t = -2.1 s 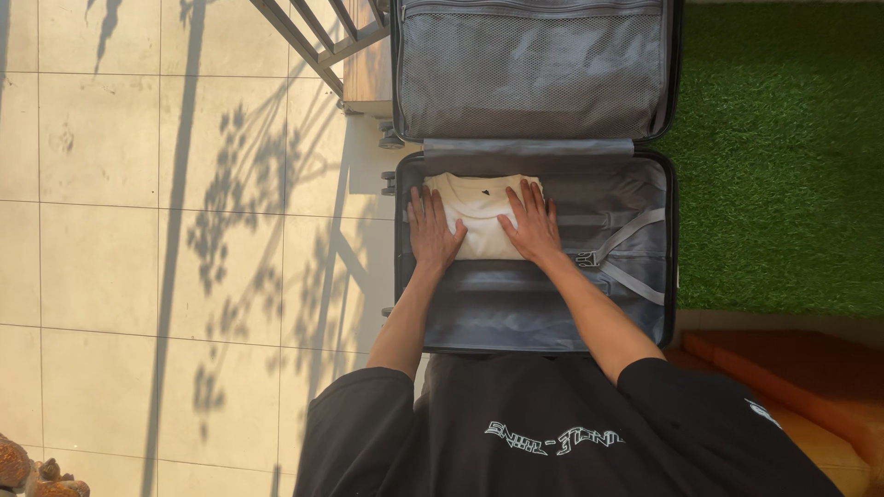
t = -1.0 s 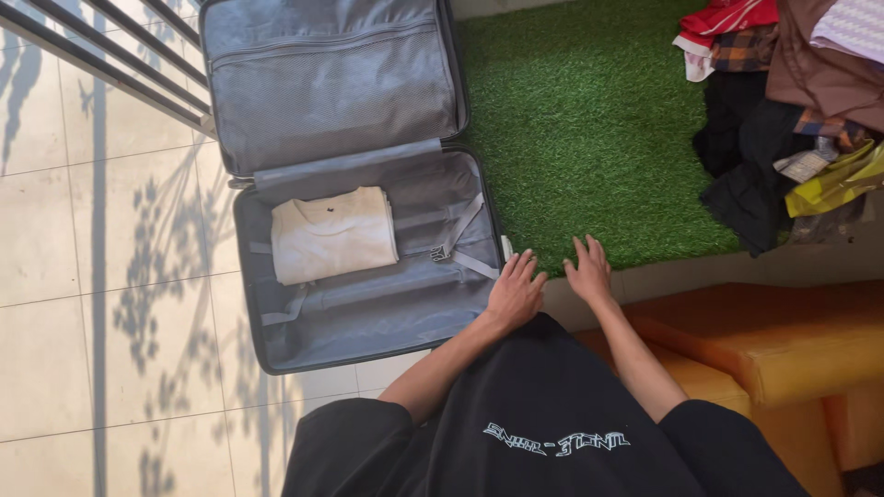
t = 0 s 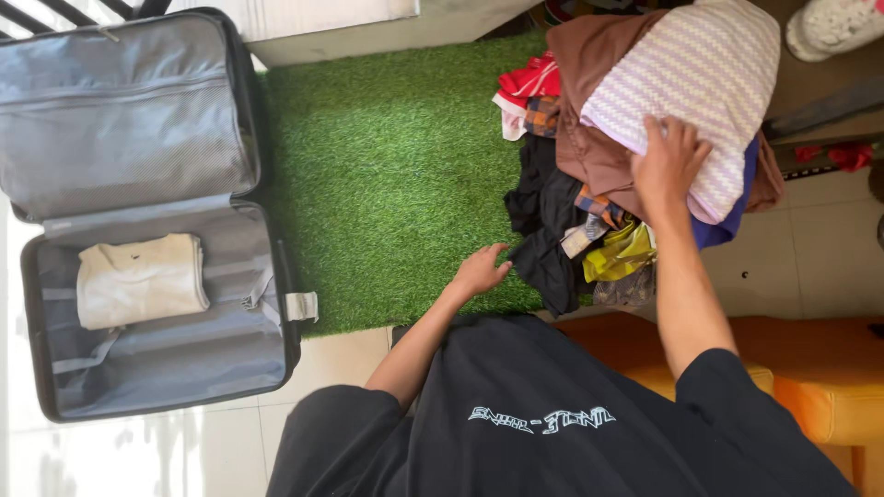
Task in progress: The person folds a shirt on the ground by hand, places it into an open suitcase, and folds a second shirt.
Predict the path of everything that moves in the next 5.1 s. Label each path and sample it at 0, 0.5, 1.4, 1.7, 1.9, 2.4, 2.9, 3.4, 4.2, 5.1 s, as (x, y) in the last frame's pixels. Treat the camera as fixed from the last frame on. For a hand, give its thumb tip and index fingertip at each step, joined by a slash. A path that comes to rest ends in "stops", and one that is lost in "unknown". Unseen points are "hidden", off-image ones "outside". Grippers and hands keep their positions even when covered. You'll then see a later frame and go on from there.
orange and navy plaid shirt: (544, 117) (544, 117) (575, 147) (581, 151) (558, 149) (570, 134) (498, 185) (549, 175) (499, 174) (479, 196)
pale zigzag-patterned cloth with lilac trim: (691, 94) (723, 58) (726, 62) (735, 57) (728, 51) (718, 85) (599, 55) stops
brown garment: (594, 104) (634, 114) (631, 50) (640, 46) (639, 47) (614, 67) (631, 57) (631, 57) (637, 57) (617, 67)
left hand: (509, 265)/(505, 246) (559, 160)/(531, 144) (607, 186)/(591, 178) (568, 159)/(555, 125) (660, 141)/(617, 113) (613, 182)/(600, 180) (432, 207)/(451, 195) (550, 168)/(536, 118) (411, 191)/(419, 172) (541, 183)/(551, 158)
right hand: (635, 149)/(651, 115) (719, 107)/(726, 96) (673, 107)/(689, 73) (675, 104)/(699, 74) (666, 101)/(689, 77) (618, 158)/(631, 95) (574, 163)/(580, 101) (563, 147)/(561, 128) (572, 137)/(575, 121) (571, 125)/(575, 120)

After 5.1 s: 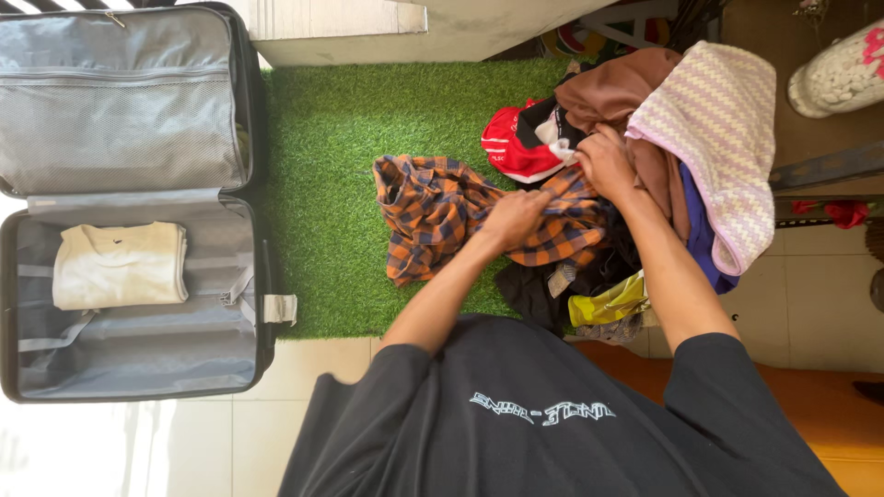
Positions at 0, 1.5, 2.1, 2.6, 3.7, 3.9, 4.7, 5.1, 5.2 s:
orange and navy plaid shirt: (477, 214) (389, 241) (405, 251) (406, 248) (360, 242) (352, 249) (362, 252) (336, 226) (336, 227)
brown garment: (628, 110) (647, 127) stops
left hand: (540, 209)/(553, 185) (370, 274)/(368, 252) (373, 256)/(379, 272) (366, 249)/(377, 266) (297, 197)/(311, 179) (303, 208)/(300, 194) (314, 204)/(335, 191) (351, 243)/(317, 197) (361, 256)/(325, 202)
right hand: (578, 152)/(583, 148) (389, 229)/(408, 201) (378, 232)/(387, 195) (390, 233)/(400, 213) (385, 200)/(383, 181) (384, 208)/(382, 192) (365, 226)/(360, 209) (362, 203)/(331, 194) (338, 220)/(320, 206)

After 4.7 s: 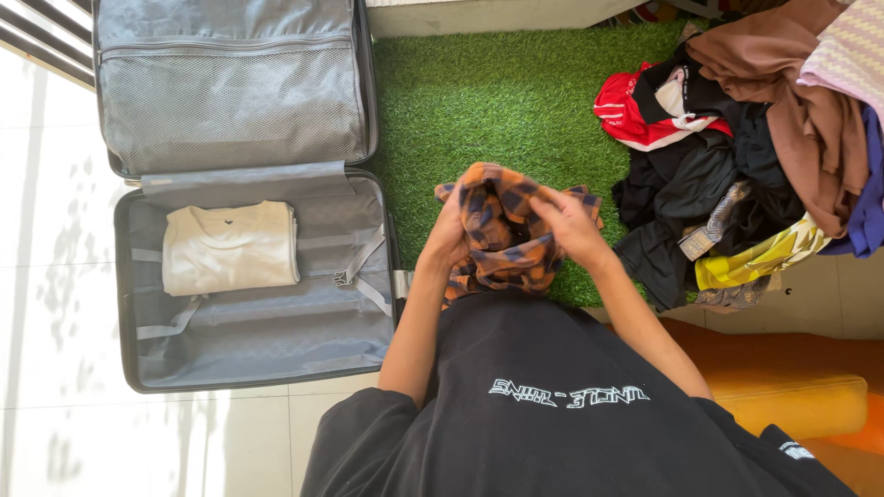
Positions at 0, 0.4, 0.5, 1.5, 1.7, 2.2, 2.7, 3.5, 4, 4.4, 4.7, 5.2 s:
orange and navy plaid shirt: (507, 232) (507, 202) (518, 201) (516, 174) (504, 189) (514, 224) (507, 111) (496, 154) (491, 156) (496, 162) (508, 173) (508, 166)
left hand: (467, 183)/(484, 170) (537, 217)/(505, 170) (551, 229)/(521, 173) (421, 147)/(410, 135) (445, 179)/(390, 145) (428, 199)/(430, 191) (489, 119)/(479, 99) (484, 240)/(486, 240) (463, 237)/(474, 235) (440, 241)/(441, 236) (458, 260)/(434, 234) (517, 169)/(499, 137)
right hand: (533, 202)/(520, 186) (577, 171)/(532, 165) (555, 188)/(518, 178) (638, 112)/(643, 118) (584, 170)/(597, 145) (616, 191)/(611, 180) (577, 90)/(582, 86) (516, 183)/(510, 179) (506, 232)/(487, 234) (570, 217)/(562, 214) (580, 276)/(579, 269) (587, 145)/(589, 138)

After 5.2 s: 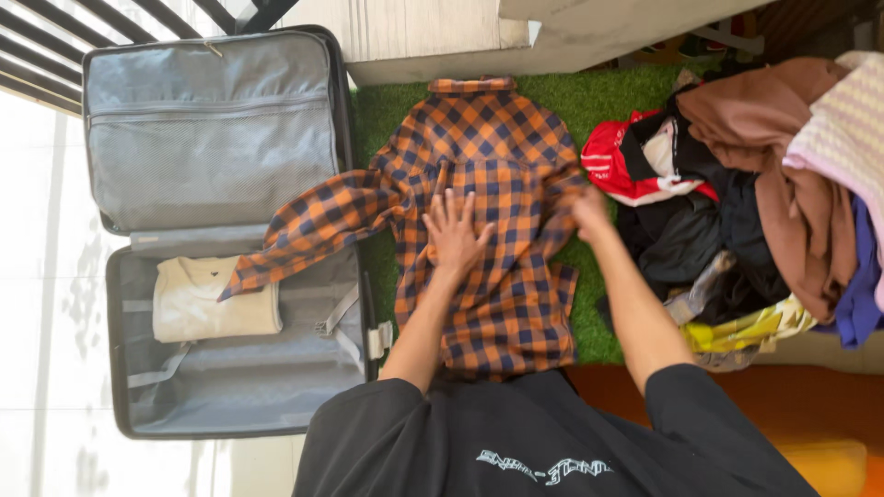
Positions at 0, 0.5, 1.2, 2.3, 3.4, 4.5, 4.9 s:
orange and navy plaid shirt: (483, 221) (499, 205) (486, 204) (491, 222) (498, 223) (488, 209) (493, 206)
left hand: (489, 228)/(470, 196) (439, 109)/(436, 94) (440, 103)/(442, 99) (470, 111)/(455, 94) (501, 110)/(487, 109) (431, 64)/(429, 63) (453, 104)/(440, 87)
right hand: (568, 197)/(571, 187) (535, 91)/(530, 77) (514, 103)/(513, 96) (509, 103)/(524, 79) (498, 109)/(499, 110) (508, 83)/(508, 81) (503, 93)/(504, 72)

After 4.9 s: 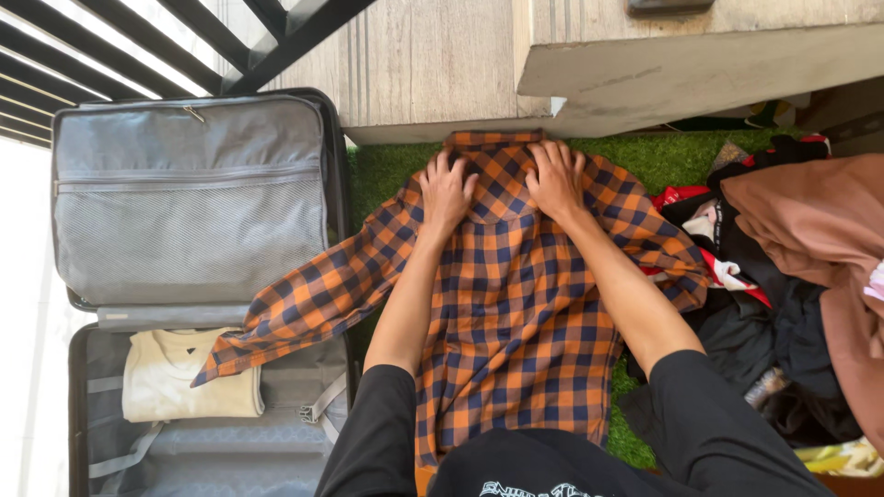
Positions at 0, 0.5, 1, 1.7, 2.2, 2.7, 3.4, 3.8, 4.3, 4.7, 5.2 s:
orange and navy plaid shirt: (514, 290) (510, 291) (508, 302) (506, 310) (514, 305) (522, 310) (521, 307) (518, 306) (516, 309) (532, 318) (525, 326)
left hand: (476, 176)/(463, 156) (449, 334)/(419, 297) (461, 400)/(435, 356) (463, 376)/(424, 338) (448, 241)/(417, 210) (507, 225)/(493, 190) (469, 230)/(438, 193) (521, 322)/(510, 286) (432, 361)/(393, 351) (418, 356)/(392, 351) (419, 398)/(397, 372)
right hand: (532, 167)/(535, 145) (556, 335)/(572, 300) (608, 389)/(622, 382) (618, 385)/(638, 363) (576, 211)/(598, 180) (517, 222)/(523, 187) (583, 216)/(604, 184) (545, 325)/(551, 292) (606, 376)/(627, 368) (632, 381)/(659, 377) (640, 397)/(668, 380)

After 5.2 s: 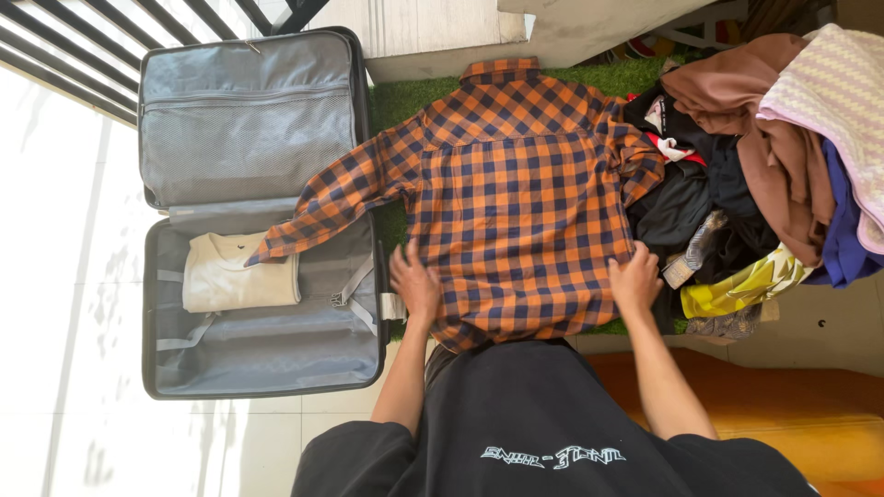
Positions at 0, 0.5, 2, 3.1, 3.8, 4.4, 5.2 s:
orange and navy plaid shirt: (511, 204) (512, 205) (529, 195) (521, 197) (528, 204) (539, 203) (532, 198)
left hand: (427, 268)/(408, 243) (581, 209)/(590, 191) (497, 133)/(487, 106) (486, 199)/(474, 172) (490, 314)/(482, 289) (461, 300)/(448, 295) (475, 318)/(459, 286)
right hand: (611, 263)/(633, 247) (611, 234)/(628, 226) (538, 133)/(547, 105) (523, 185)/(529, 162) (500, 286)/(499, 262) (472, 312)/(472, 294) (564, 296)/(579, 285)

